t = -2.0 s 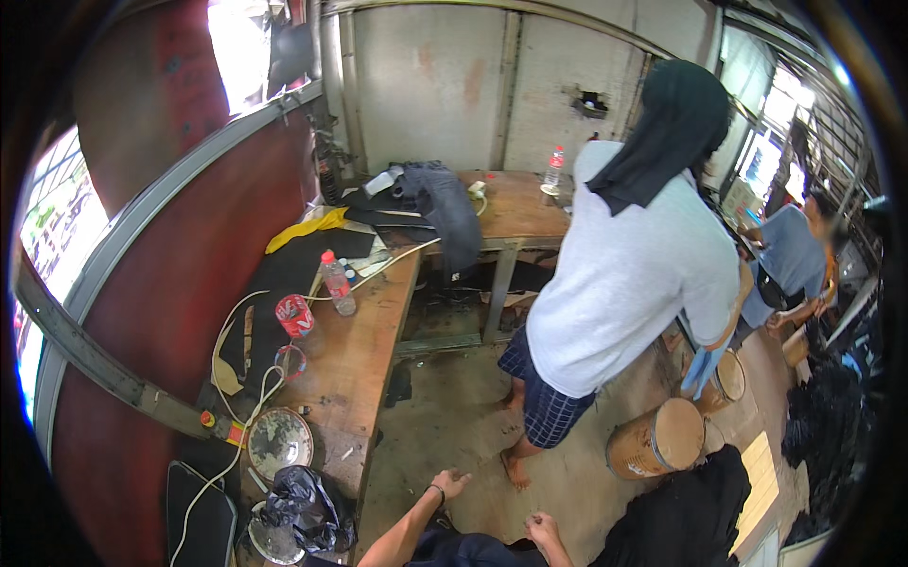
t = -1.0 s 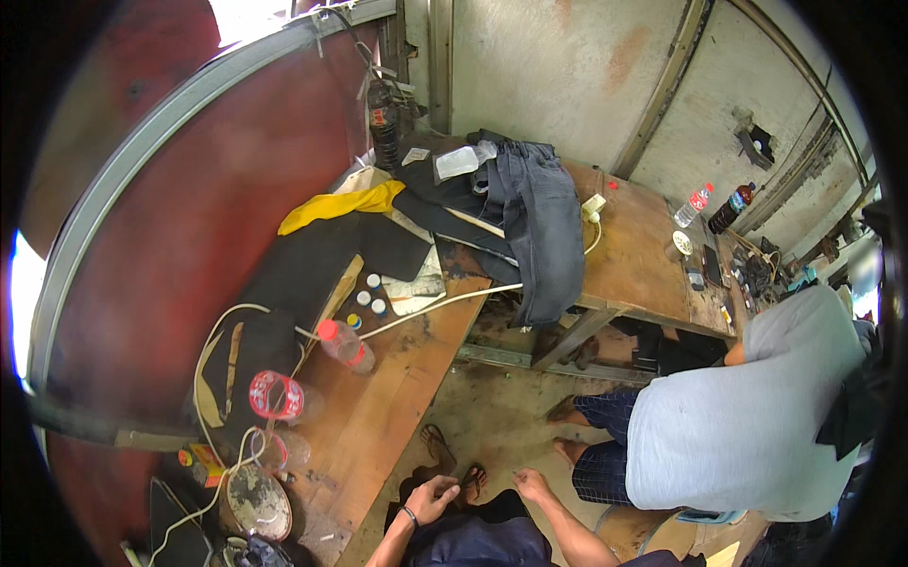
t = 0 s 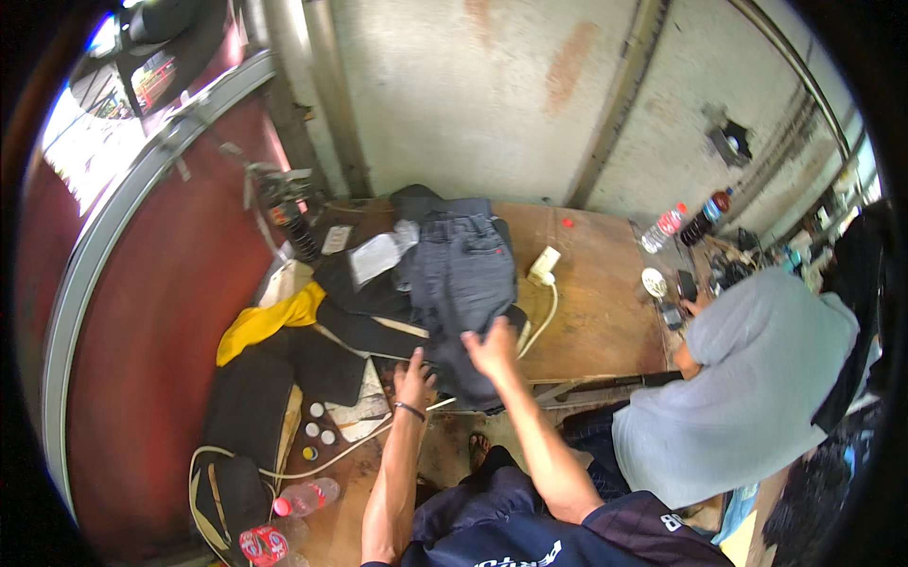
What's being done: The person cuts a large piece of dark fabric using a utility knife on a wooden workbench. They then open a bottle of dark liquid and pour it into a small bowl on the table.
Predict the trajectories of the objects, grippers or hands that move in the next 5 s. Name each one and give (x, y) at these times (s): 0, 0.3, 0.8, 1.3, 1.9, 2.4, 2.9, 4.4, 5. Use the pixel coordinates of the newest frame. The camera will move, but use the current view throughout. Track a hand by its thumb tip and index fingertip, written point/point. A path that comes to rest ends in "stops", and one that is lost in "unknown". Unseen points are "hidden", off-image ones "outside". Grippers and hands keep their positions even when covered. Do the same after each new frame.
dark grey jeans: (465, 288) (433, 287) (425, 301) (396, 294) (388, 299) (449, 303) (459, 341) stops
large dark fabric-covered pad: (253, 404) (253, 404) (253, 404) (253, 404) (253, 404) (253, 404) (253, 404) (250, 434) (220, 433)
shaped plywood board: (207, 518) (207, 518) (207, 518) (207, 518) (207, 518) (207, 518) (207, 518) (207, 518) (176, 484)
small black padded boards with pale edges: (390, 329) (390, 329) (485, 341) (440, 366) (409, 388) (357, 335) (357, 335) hidden hidden
white extension cord with socket: (443, 404) (443, 404) (443, 404) (458, 379) (436, 385) (523, 352) (405, 406) (382, 428) (382, 428)
left hand: (417, 347)/(412, 350) (396, 349)/(410, 354) (403, 353)/(397, 353) (351, 351)/(371, 349) (336, 351)/(341, 349) (446, 400)/(428, 385) outside/(382, 548) (272, 542)/(253, 538) (262, 557)/(244, 551)
right hand: (467, 334)/(496, 321) (405, 365)/(422, 350) (504, 344)/(509, 351) (444, 374)/(459, 378) (402, 412)/(412, 408) (516, 362)/(518, 359) (376, 395)/(378, 394) (234, 436)/(236, 408) (200, 419)/(202, 391)

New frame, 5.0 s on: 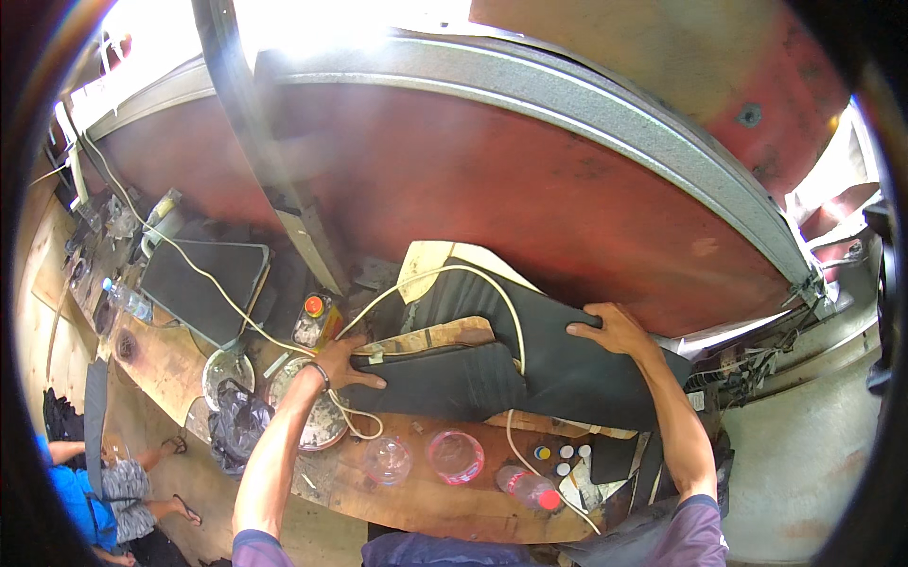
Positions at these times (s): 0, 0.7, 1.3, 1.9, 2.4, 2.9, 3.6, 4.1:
large dark fabric-covered pad: (553, 354) (643, 398) (682, 454) (659, 427) (479, 384) (106, 492) (143, 455) (129, 494)
shaped plywood board: (447, 265) (583, 340) (595, 405) (500, 241) (239, 354) (173, 511) (154, 482) (101, 503)
left hand: (380, 391)/(362, 346) (394, 330)/(399, 328) (404, 395)/(422, 363) (246, 278)/(259, 244) (148, 375)/(148, 346) (101, 474)/(97, 452) (179, 543)/(190, 530) (139, 522)/(141, 517)
right hand: (568, 331)/(585, 319) (676, 414)/(691, 398) (674, 446)/(682, 443) (722, 460)/(752, 451) (717, 335)/(732, 339) (107, 373)/(132, 362) (118, 400)/(135, 385) (149, 461)/(160, 459)

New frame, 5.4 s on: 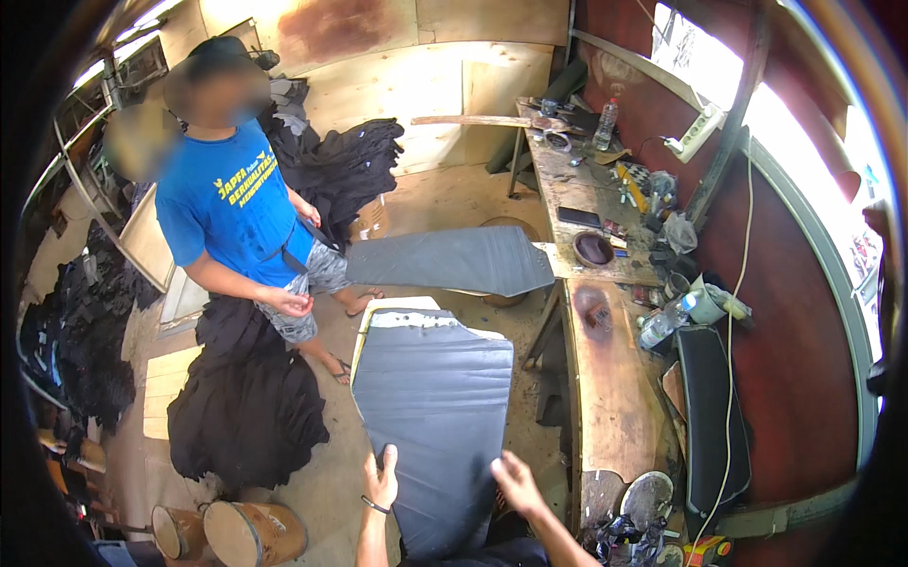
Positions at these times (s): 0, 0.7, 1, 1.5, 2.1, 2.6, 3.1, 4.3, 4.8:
large dark fabric-covered pad: (433, 418) (335, 426) (327, 420) (320, 423) (329, 397) (392, 280) (418, 221) (452, 283) (456, 285)
shaped plywood board: (383, 308) (273, 319) (267, 327) hidden hidden hidden hidden hidden hidden
left hand: (390, 448)/(379, 440) (284, 452)/(297, 472) (282, 451)/(295, 472) (278, 455)/(291, 445) (288, 424)/(295, 416) (342, 283)/(343, 283) (398, 146)/(401, 148) (418, 250)/(420, 255) (426, 253)/(430, 251)
right hand: (495, 463)/(492, 452) (389, 461)/(401, 450) (379, 453)/(394, 440) (367, 456)/(393, 425) (376, 422)/(387, 407) (429, 306)/(439, 298) (445, 272)/(455, 270) (441, 306)/(455, 326) (430, 303)/(442, 321)

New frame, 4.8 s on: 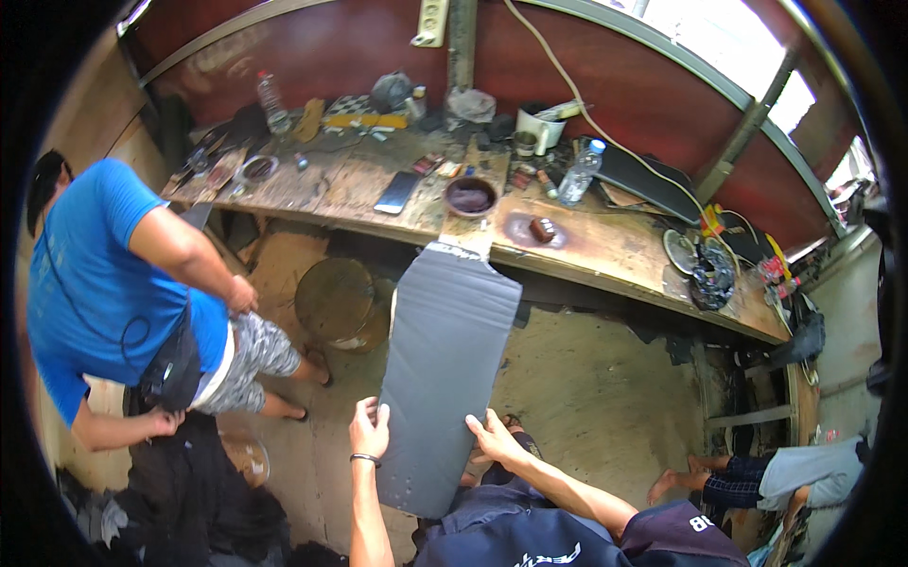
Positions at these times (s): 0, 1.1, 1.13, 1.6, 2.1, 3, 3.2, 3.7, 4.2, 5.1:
large dark fabric-covered pad: (443, 376) (449, 347) stops
orange-handled screwdriver-like tool: (545, 181) (516, 179) (512, 180) (510, 187) (524, 272) (521, 282) (522, 281) (530, 279) stops
left hand: (384, 406)/(374, 399) (411, 278)/(399, 280) (412, 277)/(402, 280) (410, 285)/(401, 287) (402, 291)/(392, 296) (394, 298)/(387, 306) (390, 302)/(385, 310) (385, 309)/(383, 314) (386, 307)/(384, 313) (402, 293)/(389, 296)
right hand: (471, 412)/(482, 401) (517, 194)/(523, 187) (514, 199)/(518, 192) (517, 205)/(519, 197) (517, 313)/(519, 317) (509, 320)/(514, 325) (508, 319)/(511, 324) (516, 317)/(516, 317) (516, 313)/(516, 317) (521, 303)/(523, 308)

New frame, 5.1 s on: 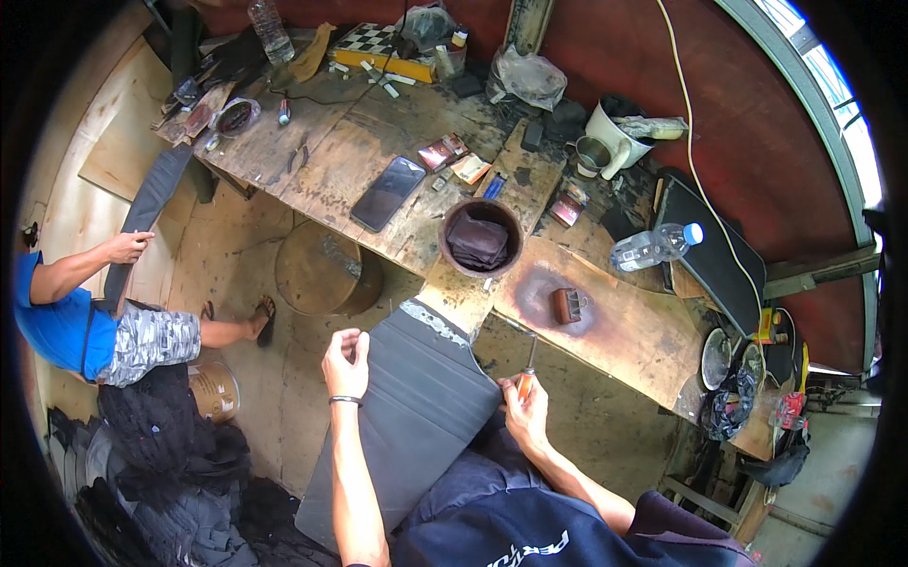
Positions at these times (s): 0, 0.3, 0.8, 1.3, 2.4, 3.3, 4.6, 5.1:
large dark fabric-covered pad: (404, 418) (386, 429) (386, 424) (386, 422) (383, 429) stops
orange-handled screwdriver-like tool: (525, 383) (532, 356) (502, 341) (486, 341) (498, 351) (476, 339) (469, 334) (479, 336)
left hand: (367, 334)/(353, 329) (451, 349)/(435, 328) (461, 355)/(452, 337) (458, 357)/(442, 337) (469, 350)/(462, 346) (470, 346)/(463, 342) stops
right hand: (507, 380)/(508, 384) (509, 356)/(512, 359) (479, 348)/(478, 349) (468, 352)/(474, 349) (517, 368)/(510, 348) (494, 358)/(481, 340) (484, 347)/(483, 330) (507, 346)/(494, 333)

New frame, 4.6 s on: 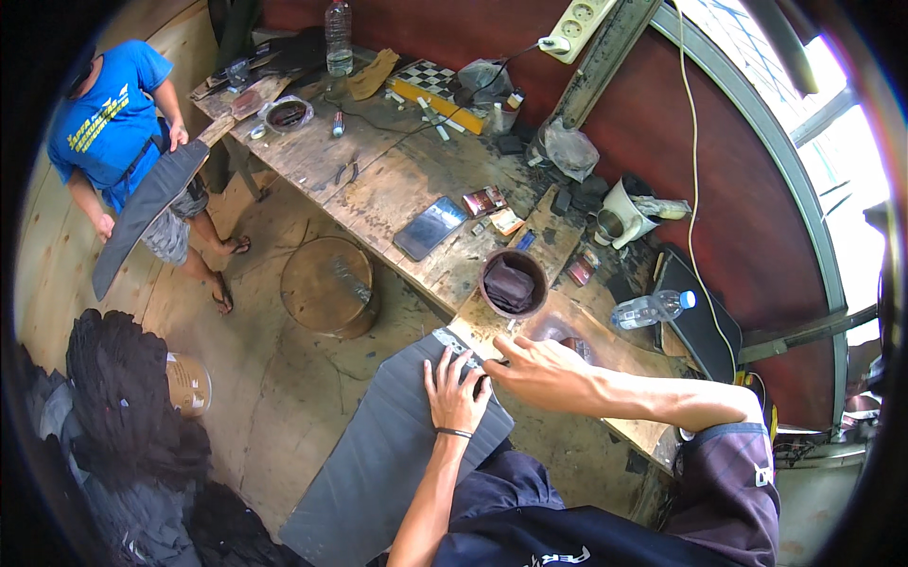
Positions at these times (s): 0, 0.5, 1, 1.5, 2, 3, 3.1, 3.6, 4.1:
orange-handled screwdriver-like tool: (497, 364) (502, 368) (520, 354) (516, 347) (514, 353) (496, 371) (492, 370) (504, 371) (504, 376)
left hand: (485, 380)/(480, 374) (488, 378)/(483, 372) (496, 371)/(482, 352) (323, 539)/(325, 532) (333, 533)/(329, 533) (491, 376)/(486, 372) stops
right hand: (509, 377)/(510, 362) (527, 379)/(516, 367) (539, 355)/(526, 343) (539, 345)/(526, 335) (535, 350)/(523, 342) (516, 379)/(511, 367) (511, 373)/(503, 358) (520, 377)/(523, 365) (524, 387)/(519, 381)

